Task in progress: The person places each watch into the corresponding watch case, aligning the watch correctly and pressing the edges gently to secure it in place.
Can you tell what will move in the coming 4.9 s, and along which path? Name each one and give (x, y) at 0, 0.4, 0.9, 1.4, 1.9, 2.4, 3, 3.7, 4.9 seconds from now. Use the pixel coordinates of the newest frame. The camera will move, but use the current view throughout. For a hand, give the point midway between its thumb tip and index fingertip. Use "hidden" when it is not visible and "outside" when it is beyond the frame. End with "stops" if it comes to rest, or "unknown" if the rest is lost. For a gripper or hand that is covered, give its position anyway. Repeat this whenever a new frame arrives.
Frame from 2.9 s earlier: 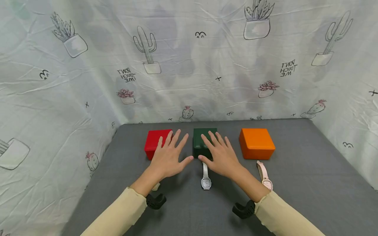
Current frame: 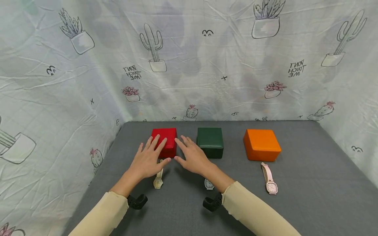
right hand: (173, 149) (171, 149) (168, 147) (167, 145) (167, 144) (167, 145) (168, 142) stops

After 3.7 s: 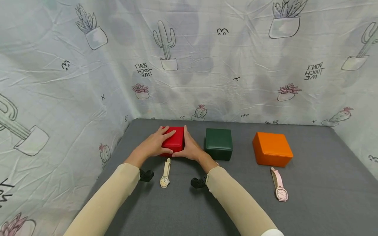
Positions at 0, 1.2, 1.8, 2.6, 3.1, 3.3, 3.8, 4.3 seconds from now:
left hand: (172, 142) (171, 136) (170, 129) (170, 132) (170, 131) (170, 131) (169, 129) (171, 123)

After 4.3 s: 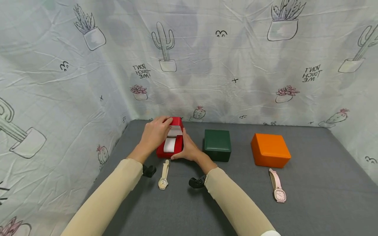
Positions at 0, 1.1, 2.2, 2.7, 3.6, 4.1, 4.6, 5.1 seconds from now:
left hand: (169, 124) (174, 123) (168, 134) (168, 142) (168, 146) stops

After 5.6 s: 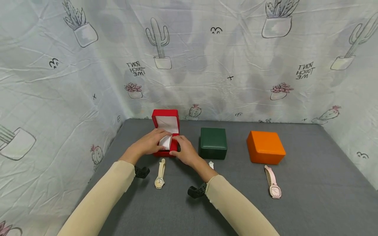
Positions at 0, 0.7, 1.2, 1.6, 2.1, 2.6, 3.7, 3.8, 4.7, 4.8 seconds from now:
white watch cushion: (165, 142) (164, 138) (160, 143) (158, 147) (154, 150) (152, 153) (148, 162) (148, 163) (147, 167) (147, 168)
left hand: (166, 143) (165, 138) (161, 144) (158, 148) (155, 151) (152, 155) (147, 163) (147, 163) (146, 169) (146, 169)
right hand: (168, 146) (168, 145) (168, 145) (169, 145) (168, 147) (168, 149) (166, 158) (166, 159) (156, 174) (156, 175)

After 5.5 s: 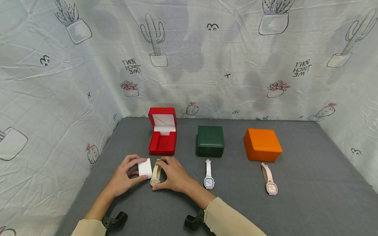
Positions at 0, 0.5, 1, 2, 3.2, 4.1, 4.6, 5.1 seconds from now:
white watch cushion: (145, 168) (147, 167) (152, 162) (164, 153) (166, 157) (164, 161) (166, 161) (172, 159)
cream wristwatch: (155, 180) (155, 172) (159, 166) (172, 152) (171, 155) (168, 158) (169, 159) (175, 158)
left hand: (144, 170) (146, 169) (150, 164) (163, 156) (164, 157) (162, 161) (164, 159) (169, 160)
right hand: (151, 176) (150, 173) (155, 164) (167, 151) (173, 152) (172, 155) (173, 153) (172, 151)

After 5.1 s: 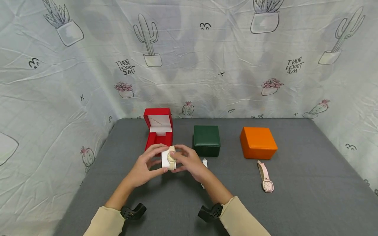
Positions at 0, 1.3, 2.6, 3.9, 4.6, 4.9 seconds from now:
white watch cushion: (168, 159) (162, 147) (158, 141) stops
cream wristwatch: (171, 157) (163, 146) (159, 140) stops
left hand: (165, 160) (158, 147) (155, 140) (156, 142) (157, 140) (159, 137)
right hand: (168, 151) (168, 144) (162, 139) (160, 140) (164, 137) (166, 138)

